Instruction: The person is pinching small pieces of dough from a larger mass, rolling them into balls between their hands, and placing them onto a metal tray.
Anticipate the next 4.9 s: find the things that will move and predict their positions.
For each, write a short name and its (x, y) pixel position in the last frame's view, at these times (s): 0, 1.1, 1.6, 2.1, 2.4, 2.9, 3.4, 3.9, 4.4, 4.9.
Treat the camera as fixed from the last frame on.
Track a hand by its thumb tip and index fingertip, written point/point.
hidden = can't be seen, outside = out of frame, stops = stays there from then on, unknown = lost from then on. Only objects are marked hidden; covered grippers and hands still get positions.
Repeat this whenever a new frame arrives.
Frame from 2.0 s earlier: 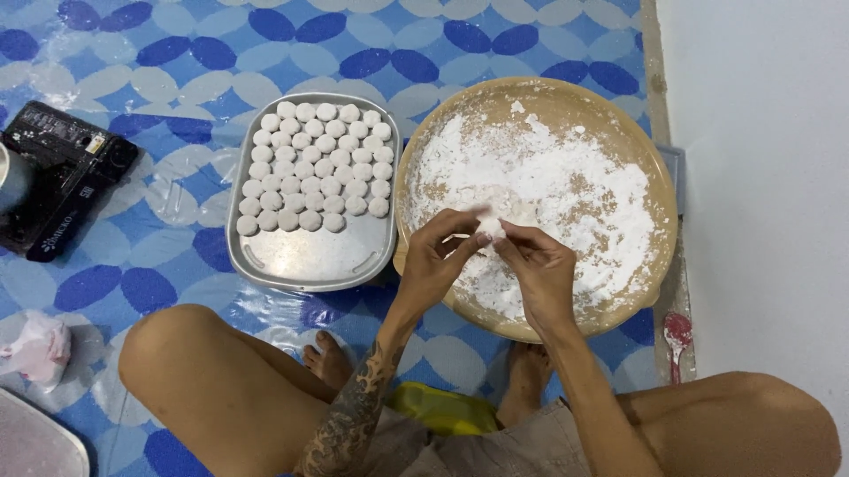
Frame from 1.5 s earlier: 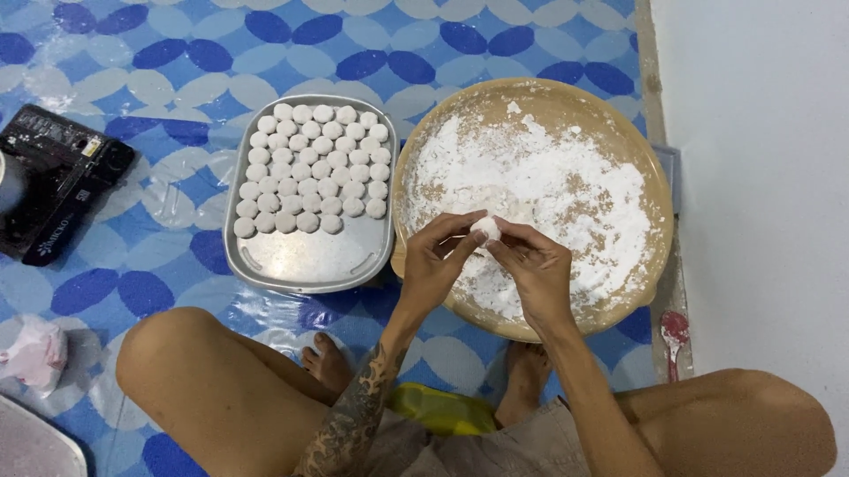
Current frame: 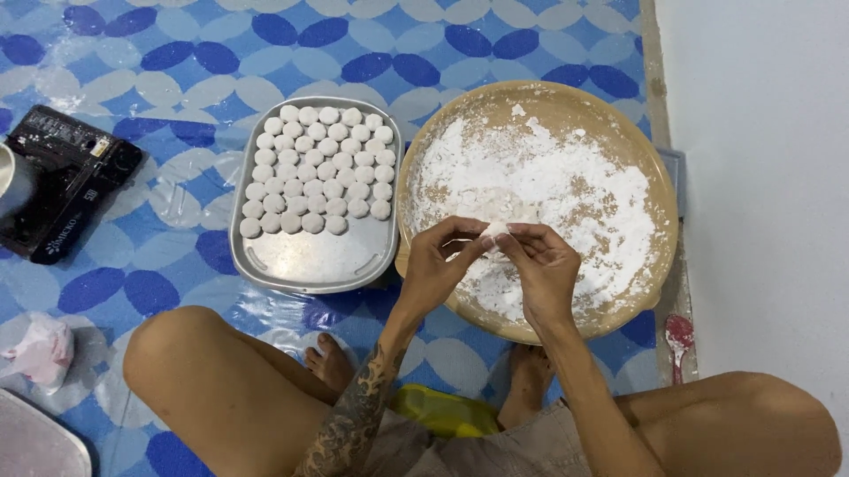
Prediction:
small white dough ball: (497, 232) (488, 219) (480, 225) (481, 227) (477, 229) (473, 229) (474, 225) (471, 232) (463, 231) (471, 230)
left hand: (492, 241)/(488, 228) (479, 228)/(481, 215) (473, 231)/(470, 214) (477, 235)/(473, 214) (475, 236)/(469, 225) (477, 242)/(472, 214) (469, 234)/(468, 218) stops
right hand: (496, 237)/(509, 227) (492, 227)/(497, 213) (480, 231)/(493, 219) (487, 230)/(496, 222) (480, 238)/(489, 225) (486, 233)/(487, 231) (477, 238)/(488, 219) (477, 239)/(486, 226) (469, 244)/(477, 232) (472, 244)/(483, 224)

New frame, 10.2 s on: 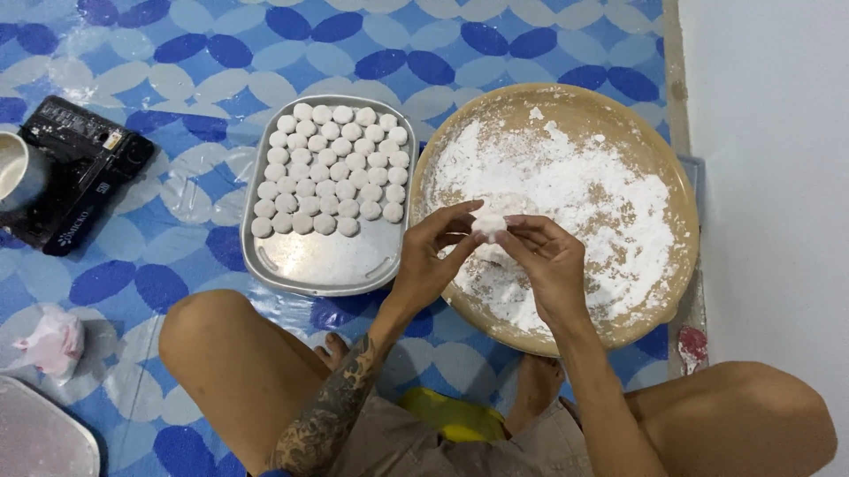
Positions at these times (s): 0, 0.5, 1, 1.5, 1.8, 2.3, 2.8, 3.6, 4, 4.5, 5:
left hand: (482, 235)/(480, 200) (484, 234)/(486, 218) stops

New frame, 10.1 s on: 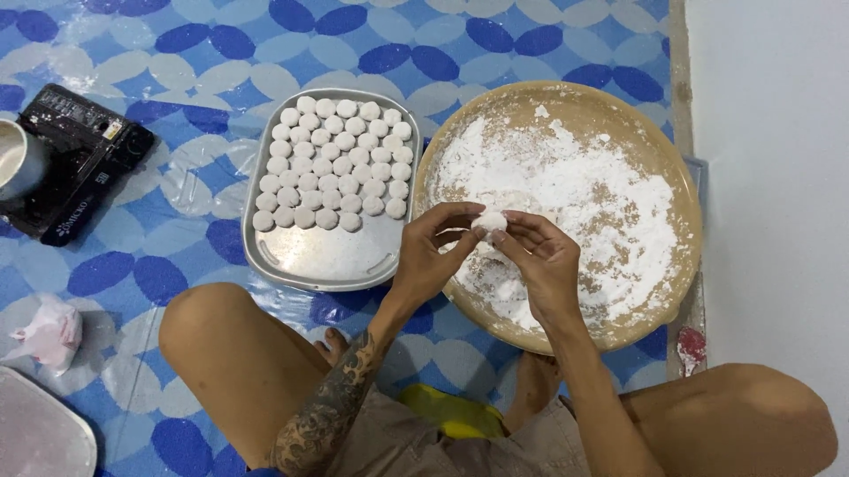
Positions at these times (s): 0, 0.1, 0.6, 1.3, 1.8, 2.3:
left hand: (484, 229)/(482, 211) (485, 231)/(487, 214) (484, 234)/(485, 213) (484, 236)/(484, 220) (474, 234)/(477, 203) (472, 241)/(473, 221)

